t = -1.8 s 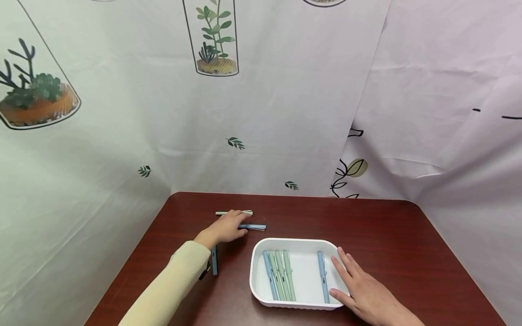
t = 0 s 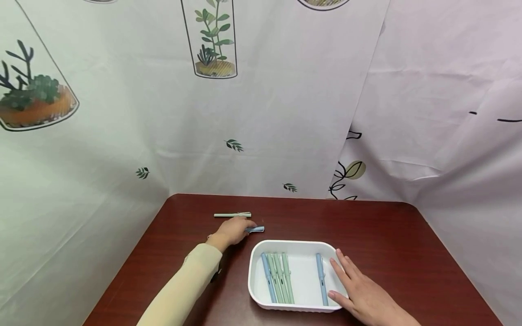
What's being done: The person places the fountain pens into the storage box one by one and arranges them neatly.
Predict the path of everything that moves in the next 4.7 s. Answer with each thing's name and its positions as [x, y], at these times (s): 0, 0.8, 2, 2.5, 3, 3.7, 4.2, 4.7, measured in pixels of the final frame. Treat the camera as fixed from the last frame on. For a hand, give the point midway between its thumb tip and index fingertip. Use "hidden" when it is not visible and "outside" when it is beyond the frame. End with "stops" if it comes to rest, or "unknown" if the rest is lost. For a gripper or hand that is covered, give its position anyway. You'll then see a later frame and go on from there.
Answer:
blue fountain pen: [249, 230] [248, 226] [271, 248] [282, 257] [288, 259] [298, 268] [303, 273] [311, 277]
left hand: [248, 234] [250, 221] [272, 240] [283, 251] [288, 253] [300, 264] [304, 270] [312, 275]

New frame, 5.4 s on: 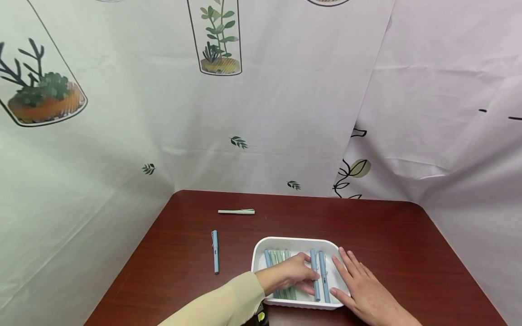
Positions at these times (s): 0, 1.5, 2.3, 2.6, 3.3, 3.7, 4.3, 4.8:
left hand: [316, 275] [314, 271] [292, 239] [275, 228] [247, 216] [242, 214] stops

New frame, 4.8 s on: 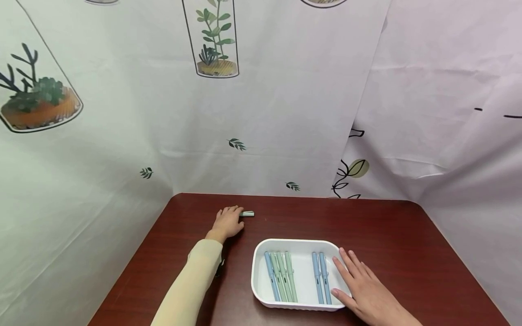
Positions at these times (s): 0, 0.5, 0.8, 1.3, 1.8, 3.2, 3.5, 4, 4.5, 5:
green fountain pen: [242, 214] [242, 214] [244, 214] [243, 217] [245, 200] [263, 231] [271, 243] [284, 253] [291, 257] [303, 265]
left hand: [239, 217] [239, 217] [237, 217] [236, 218] [239, 202] [260, 228] [267, 239] [279, 250] [288, 254] [301, 261]

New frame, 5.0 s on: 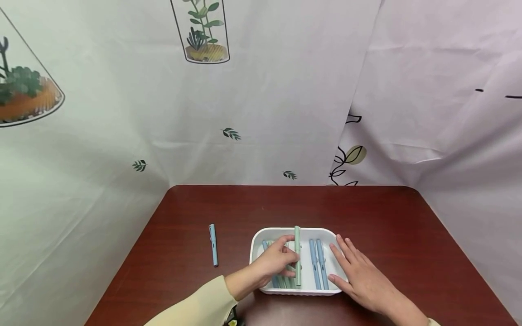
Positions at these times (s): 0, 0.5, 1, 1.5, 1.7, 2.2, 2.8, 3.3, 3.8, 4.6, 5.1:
green fountain pen: [298, 255] [303, 262] [307, 263] stops
left hand: [297, 251] [301, 257] [306, 260] [307, 262] [307, 262] [308, 262] [307, 261] [298, 243] [258, 223] [209, 234] [208, 235]

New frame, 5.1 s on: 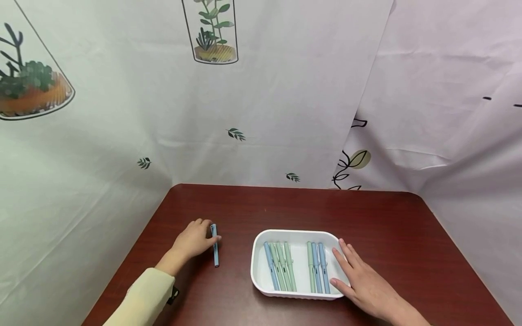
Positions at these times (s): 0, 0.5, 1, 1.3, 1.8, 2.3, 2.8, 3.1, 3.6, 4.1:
blue fountain pen: [215, 245] [215, 245] [211, 240] [216, 235] [229, 230] [251, 235] [270, 243] [280, 251] [290, 259] [297, 262]
left hand: [210, 235] [208, 240] [208, 237] [212, 232] [225, 224] [249, 228] [268, 236] [278, 244] [288, 257] [297, 262]

